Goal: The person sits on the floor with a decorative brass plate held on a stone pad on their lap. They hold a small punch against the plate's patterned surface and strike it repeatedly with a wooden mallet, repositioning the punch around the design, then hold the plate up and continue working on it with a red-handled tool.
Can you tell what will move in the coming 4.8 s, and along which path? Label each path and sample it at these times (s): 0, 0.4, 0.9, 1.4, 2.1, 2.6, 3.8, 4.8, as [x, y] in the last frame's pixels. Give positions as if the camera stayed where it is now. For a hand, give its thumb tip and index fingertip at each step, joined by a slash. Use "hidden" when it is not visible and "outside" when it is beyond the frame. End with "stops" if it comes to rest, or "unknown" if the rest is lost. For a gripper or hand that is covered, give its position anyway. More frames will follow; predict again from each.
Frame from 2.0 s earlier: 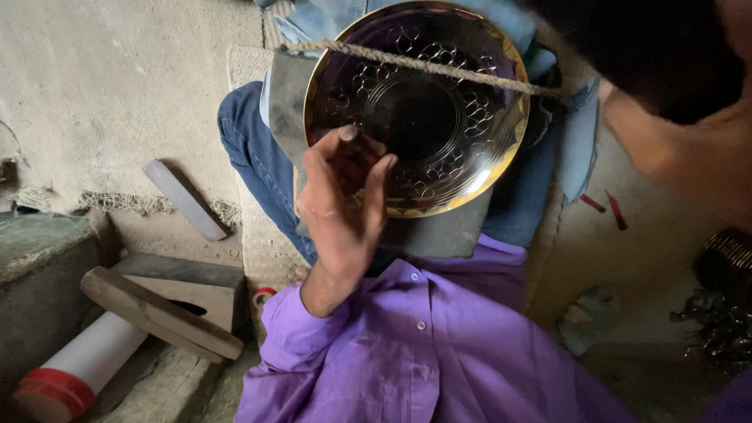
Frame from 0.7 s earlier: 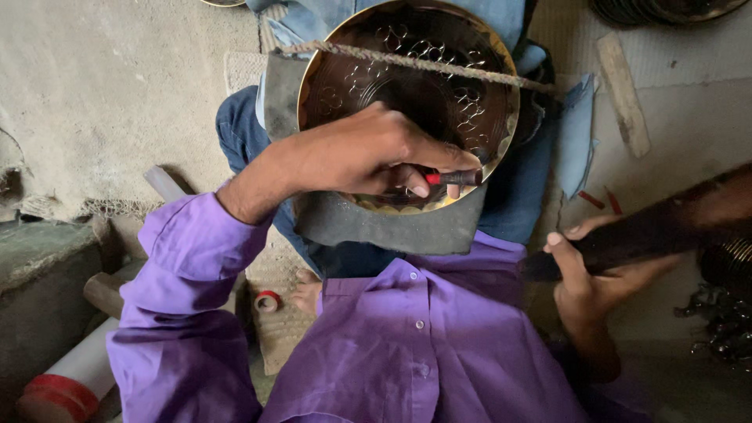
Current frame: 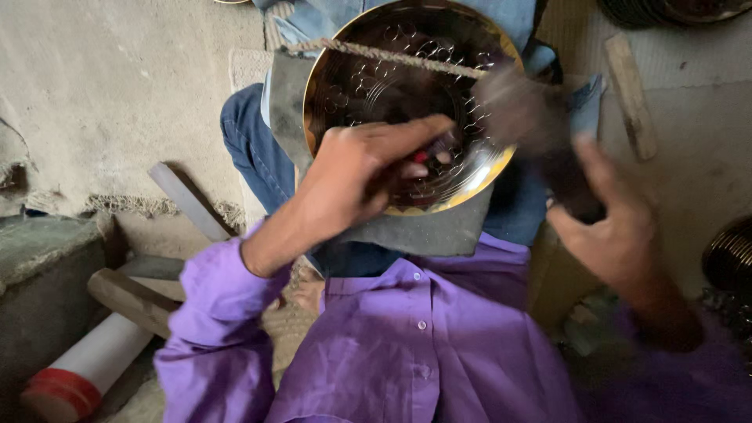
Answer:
metal punch with red band: [429, 152] [374, 139] [355, 140] [379, 141] [413, 135] [436, 157] [432, 158] [351, 124]
dark wooden mallet bat: [543, 139] [485, 103] [464, 62] [479, 93] [527, 92] [555, 154] [534, 159] [563, 54]
left hand: [415, 167]/[451, 112] [389, 156]/[370, 116] [376, 153]/[339, 125] [394, 151]/[375, 107] [410, 158]/[414, 108] [426, 173]/[462, 128] [388, 178]/[454, 128] [378, 138]/[341, 110]
right hand: [553, 206]/[578, 138] [571, 168]/[529, 77] [576, 112]/[517, 37] [575, 132]/[502, 61] [587, 173]/[565, 77] [549, 204]/[590, 155] [533, 217]/[568, 164] [569, 97]/outside

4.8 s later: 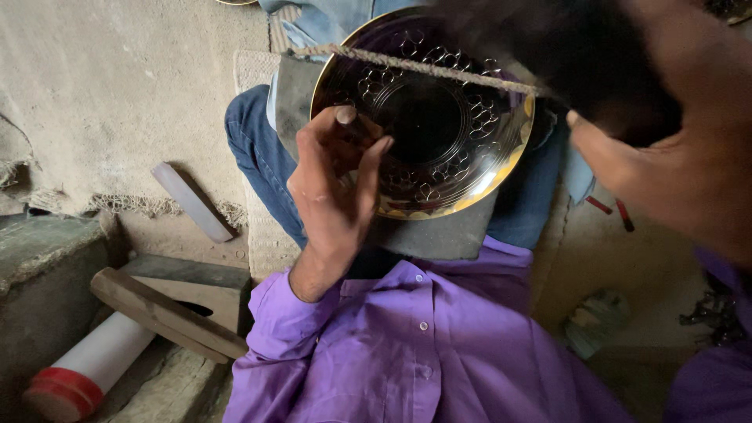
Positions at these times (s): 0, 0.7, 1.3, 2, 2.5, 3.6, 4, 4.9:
metal punch with red band: [355, 126] [394, 121] [434, 150] [451, 174] [446, 167] [293, 57] [308, 50] [323, 145]
dark wooden mallet bat: [570, 59] [544, 63] [549, 123] [635, 211] [534, 188] [551, 217] [551, 219] [552, 227]
left hand: [382, 140]/[345, 112] [404, 142]/[398, 91] [414, 166]/[453, 119] [420, 184]/[489, 163] [409, 173]/[477, 149] [295, 77]/[284, 31] [315, 71]/[307, 26] [331, 156]/[318, 121]
right hand: [574, 102]/[565, 3] [584, 141]/[544, 41] [563, 195]/[574, 133] [535, 230]/[617, 216] [533, 223]/[563, 203] [554, 217]/[562, 178] [457, 175]/[539, 83] [497, 184]/[567, 92]

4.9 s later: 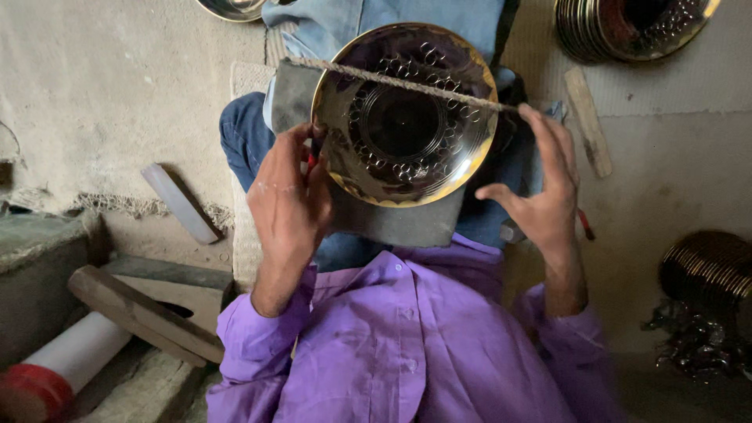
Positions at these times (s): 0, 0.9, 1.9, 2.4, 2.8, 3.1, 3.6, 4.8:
metal punch with red band: [311, 150] [296, 161] [441, 173] [447, 186] [448, 186] [445, 191] [439, 176] [352, 163]
dark wooden mallet bat: [512, 231] [512, 231] [626, 199] [634, 251] [643, 283] [518, 213] [541, 181] [493, 94]
left hand: [318, 161]/[307, 128] [306, 174]/[297, 144] [432, 188]/[468, 145] [429, 195]/[478, 165] [422, 190]/[479, 166] [423, 198]/[479, 173] [423, 197]/[464, 153] [375, 167]/[336, 143]
right hand: [470, 190]/[528, 110] [546, 145]/[557, 114] [555, 262]/[605, 216] [553, 270]/[636, 253] [569, 273]/[651, 265] [524, 256]/[548, 234] [523, 240]/[556, 195] [525, 165]/[536, 80]

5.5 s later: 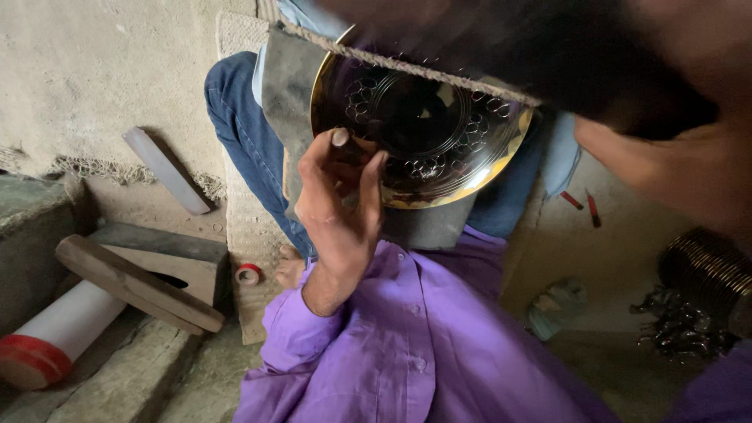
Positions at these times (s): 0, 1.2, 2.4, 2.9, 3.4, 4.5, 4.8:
metal punch with red band: [350, 148] [396, 141] [443, 166] [426, 148] [364, 135] [369, 139] [383, 136]
dark wooden mallet bat: [541, 53] [489, 105] [641, 194] [544, 148] [493, 77] [600, 61] [490, 64]
left hand: [376, 155]/[337, 133] [406, 158]/[398, 105] [427, 187]/[473, 146] [395, 165]/[447, 112] [379, 150]/[359, 109] [392, 150]/[357, 121] [399, 153]/[372, 114]
right hand: [568, 116]/[552, 59] [570, 147]/[526, 65] [549, 218]/[626, 190] [536, 209]/[577, 140] [558, 170]/[516, 84] [554, 88]/[562, 20] [575, 124]/[518, 47]

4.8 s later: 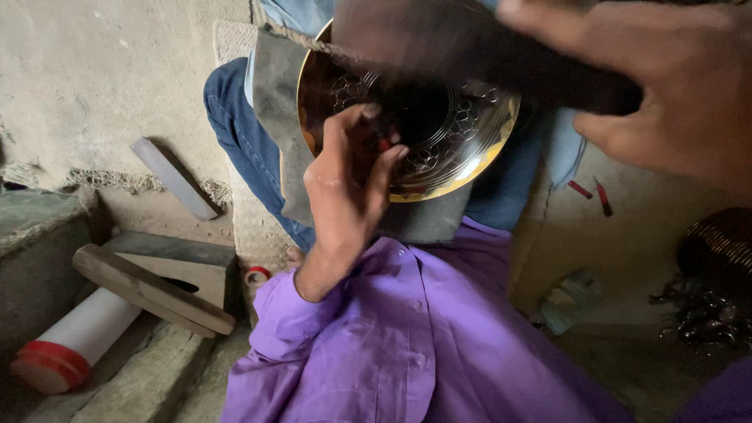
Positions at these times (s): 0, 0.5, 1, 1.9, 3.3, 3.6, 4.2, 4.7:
metal punch with red band: [380, 133] [425, 137] [448, 169] [442, 176] [350, 132] [353, 132] [382, 130] [413, 131]
dark wooden mallet bat: [482, 53] [511, 110] [566, 165] [522, 199] [454, 64] [646, 40] [477, 79] [566, 74]
left hand: [397, 148]/[368, 111] [425, 159]/[431, 113] [421, 184]/[475, 144] [420, 184]/[478, 167] [375, 137]/[339, 116] [377, 138]/[341, 114] [399, 142]/[380, 102] [412, 151]/[416, 101]
right hand: [573, 109]/[508, 33] [578, 175]/[557, 86] [535, 216]/[571, 170] [523, 229]/[566, 203] [579, 108]/[511, 36] [550, 78]/outside [588, 108]/[512, 21] [567, 165]/[593, 48]

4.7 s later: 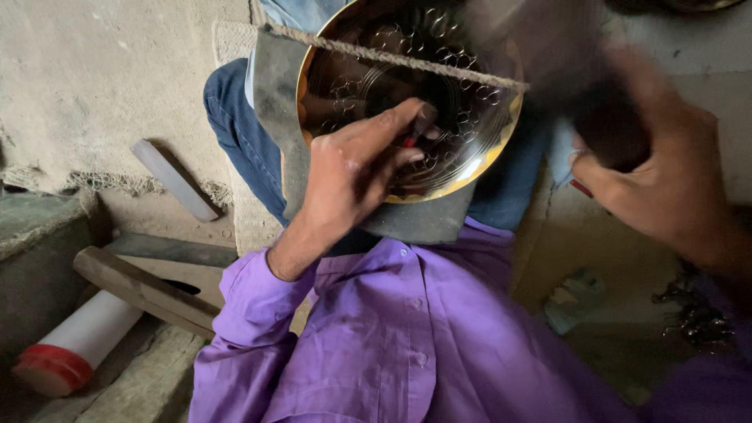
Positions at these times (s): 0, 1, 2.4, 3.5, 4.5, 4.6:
metal punch with red band: [415, 132] [174, 167] hidden hidden [286, 66] [299, 50]
dark wooden mallet bat: [570, 73] [562, 135] hidden hidden hidden hidden
left hand: [414, 151]/[417, 101] [185, 149]/[153, 132] [309, 209]/[312, 206] [288, 203]/[296, 213] [296, 61]/[283, 18] [314, 44]/[301, 3]
right hand: [570, 165]/[597, 46] [530, 158]/[594, 121] [502, 160]/[523, 130] [534, 164]/[544, 138] [494, 119]/[494, 110] [481, 110]/[489, 109]

